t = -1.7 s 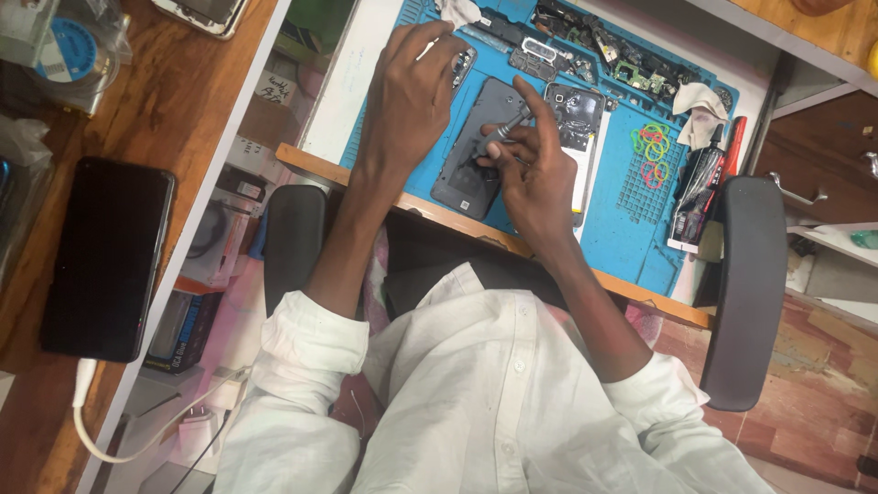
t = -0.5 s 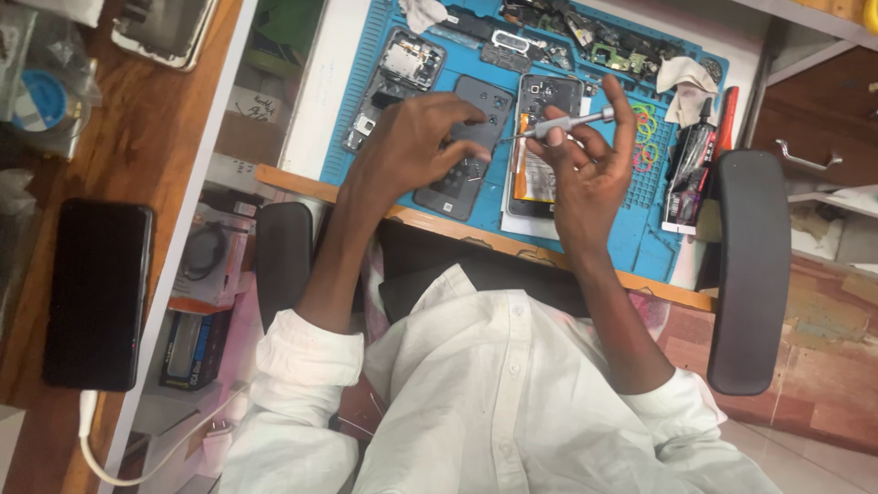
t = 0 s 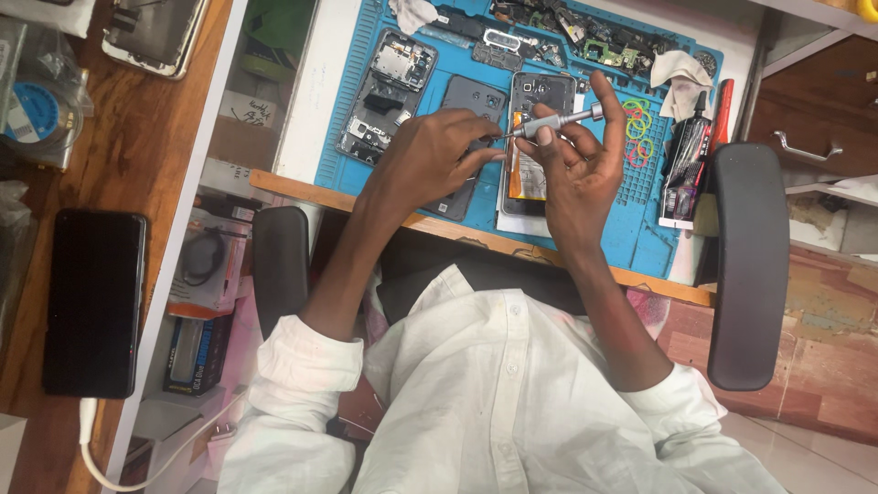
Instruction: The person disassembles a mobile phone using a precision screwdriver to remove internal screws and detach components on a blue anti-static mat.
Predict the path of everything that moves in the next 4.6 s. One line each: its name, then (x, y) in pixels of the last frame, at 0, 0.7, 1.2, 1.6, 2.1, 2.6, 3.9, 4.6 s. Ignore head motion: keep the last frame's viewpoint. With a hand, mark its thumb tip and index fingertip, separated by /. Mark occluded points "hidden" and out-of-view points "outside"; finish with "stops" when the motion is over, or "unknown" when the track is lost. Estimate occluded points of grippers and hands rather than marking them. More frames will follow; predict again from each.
silver precision screwdriver: (551, 122) (562, 121) (562, 122) (560, 110) (533, 102) (613, 147) (605, 190) (581, 206)
left hand: (499, 157)/(494, 130) (491, 142)/(490, 132) (493, 143)/(491, 132) (471, 130)/(466, 123) (484, 162)/(487, 159) (502, 168)/(505, 161) (521, 177)/(526, 170) (521, 176)/(524, 167)
right hand: (540, 132)/(599, 79) (551, 130)/(613, 79) (550, 131)/(613, 81) (544, 115)/(604, 63) (526, 109)/(570, 53) (601, 156)/(647, 97) (587, 204)/(630, 144) (595, 216)/(575, 184)

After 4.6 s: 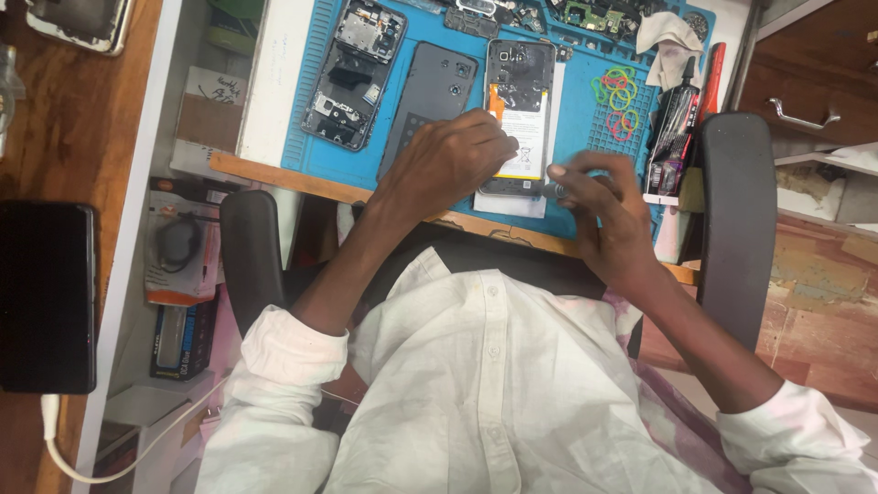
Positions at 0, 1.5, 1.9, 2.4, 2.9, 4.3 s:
silver precision screwdriver: (565, 189) (554, 179) (559, 179) (540, 190) (546, 187) (614, 140)
left hand: (502, 158)/(506, 149) (503, 157)/(505, 145) (498, 159)/(502, 144) (489, 156)/(505, 136) (494, 153)/(508, 136) (534, 169)/(552, 158)
right hand: (581, 200)/(558, 167) (550, 200)/(548, 155) (563, 196)/(555, 154) (565, 198)/(529, 172) (569, 195)/(537, 167) (607, 149)/(655, 89)

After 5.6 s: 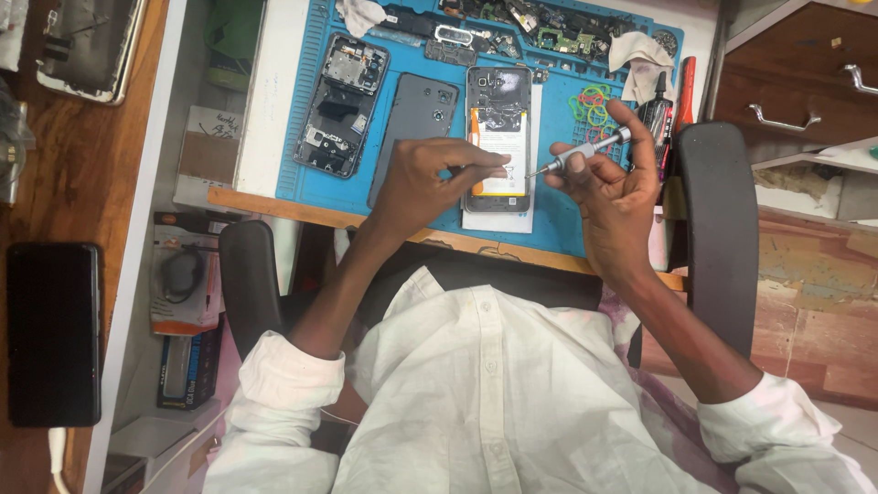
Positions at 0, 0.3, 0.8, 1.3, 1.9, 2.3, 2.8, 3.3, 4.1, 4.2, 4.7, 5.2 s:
silver precision screwdriver: (582, 152) (562, 166) (549, 168) (547, 168) (547, 168) (548, 167) (547, 168) (545, 169) (521, 194) (519, 195) (518, 191) (541, 193)
left hand: (496, 170)/(504, 157) (484, 168)/(493, 162) (474, 172)/(486, 168) (476, 174)/(488, 170) (483, 177)/(490, 169) (485, 176)/(490, 171) (485, 177)/(489, 170) (485, 177)/(490, 170) (485, 177)/(489, 170) (486, 177)/(490, 170) (484, 177)/(488, 169) (472, 169)/(490, 164)
right hand: (571, 161)/(609, 107) (545, 170)/(576, 120) (530, 176)/(562, 122) (526, 176)/(559, 120) (526, 177)/(563, 120) (527, 177)/(564, 119) (526, 177)/(562, 119) (526, 179)/(562, 118) (531, 212)/(502, 184) (535, 212)/(501, 187) (533, 207)/(503, 183) (524, 214)/(507, 190)

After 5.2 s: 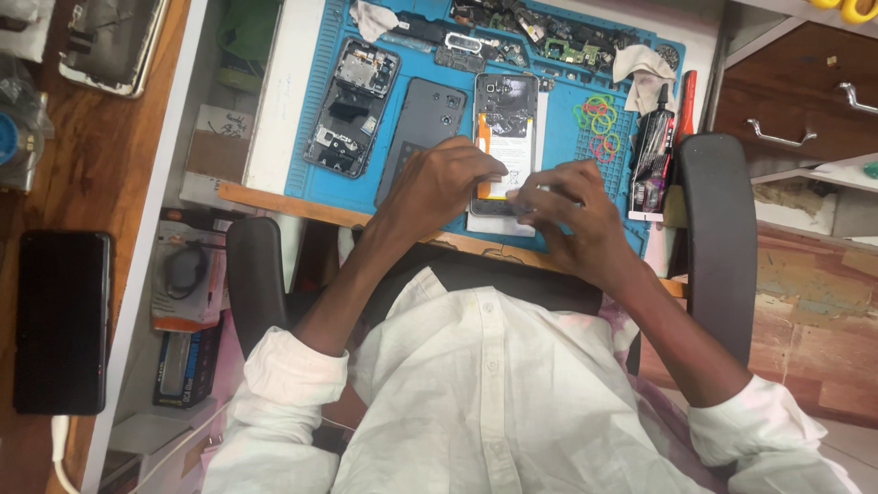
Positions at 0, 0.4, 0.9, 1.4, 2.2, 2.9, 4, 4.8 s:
silver precision screwdriver: (549, 200) (518, 200) (522, 200) (517, 203) (527, 198) (522, 200) (561, 167) (547, 176)
left hand: (481, 176)/(499, 171) (486, 181)/(498, 175) (490, 185)/(499, 176) (494, 180)/(498, 177) (492, 186)/(499, 176) (493, 184)/(499, 179) (501, 190)/(506, 183) (490, 177)/(492, 167)
right hand: (531, 220)/(516, 196) (533, 218)/(507, 198) (548, 207)/(511, 181) (538, 205)/(508, 179) (541, 209)/(508, 182) (526, 209)/(514, 175) (549, 177)/(599, 111) (540, 187)/(574, 123)

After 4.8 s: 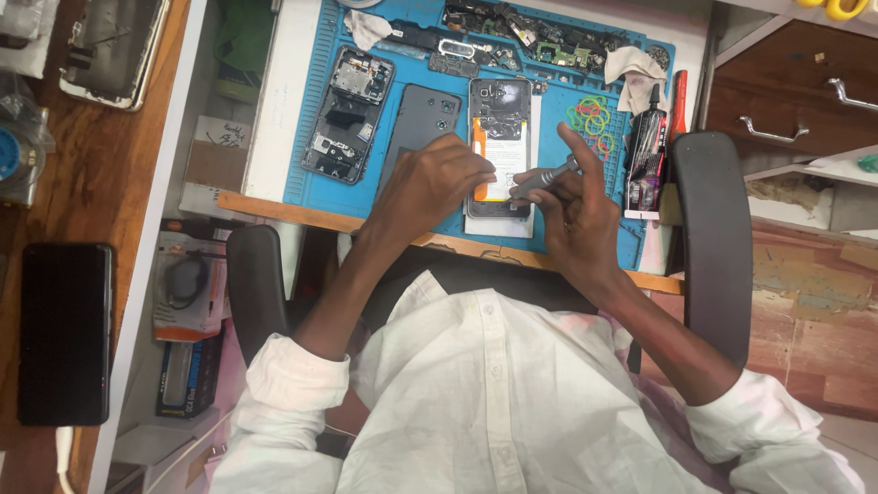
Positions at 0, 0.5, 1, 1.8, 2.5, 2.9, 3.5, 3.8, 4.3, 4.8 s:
silver precision screwdriver: (542, 180) (529, 187) (542, 178) (544, 171) (539, 176) (516, 193) (511, 195) (492, 196) (502, 194) (516, 201)
left hand: (486, 182)/(487, 172) (487, 184)/(489, 174) (480, 184)/(486, 183) (480, 200)/(478, 189) (482, 200)/(479, 189) (483, 199)/(478, 188) (482, 200)/(479, 191) (480, 199)/(481, 183) (482, 194)/(481, 183) (485, 212)/(482, 201)
right hand: (535, 191)/(567, 127) (530, 196)/(552, 134) (534, 190)/(566, 127) (534, 182)/(568, 119) (535, 187)/(557, 125) (529, 202)/(517, 162) (529, 206)/(502, 168) (532, 213)/(481, 181) (527, 204)/(489, 170) (526, 210)/(511, 158)

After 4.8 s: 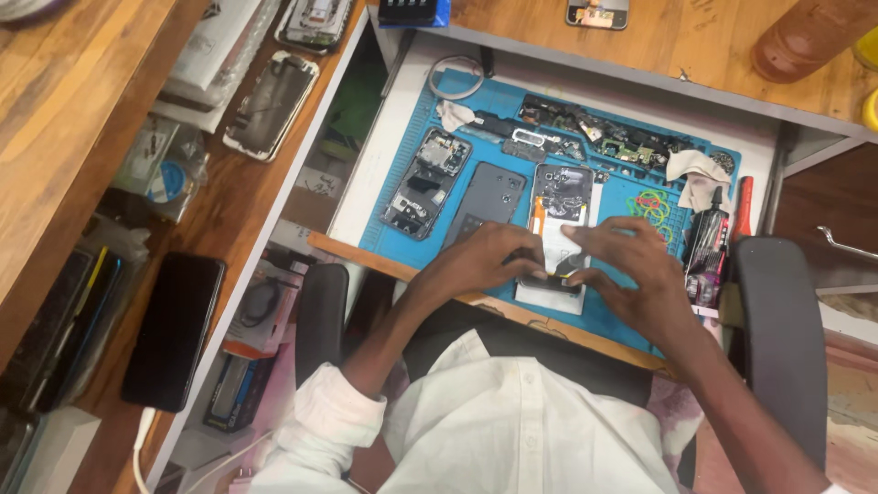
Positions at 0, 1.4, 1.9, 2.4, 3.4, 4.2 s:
silver precision screwdriver: (569, 268) (561, 272) (573, 276) (572, 264) (605, 245) (607, 245)
left hand: (540, 276)/(538, 266) (533, 281)/(540, 274) (532, 279)/(537, 266) (531, 273)/(538, 262) (546, 277)/(552, 267) (557, 268)/(558, 256)
right hand: (578, 278)/(567, 229) (580, 283)/(552, 243) (582, 288)/(558, 247) (577, 273)/(553, 237) (588, 262)/(619, 202) (599, 251)/(647, 199)

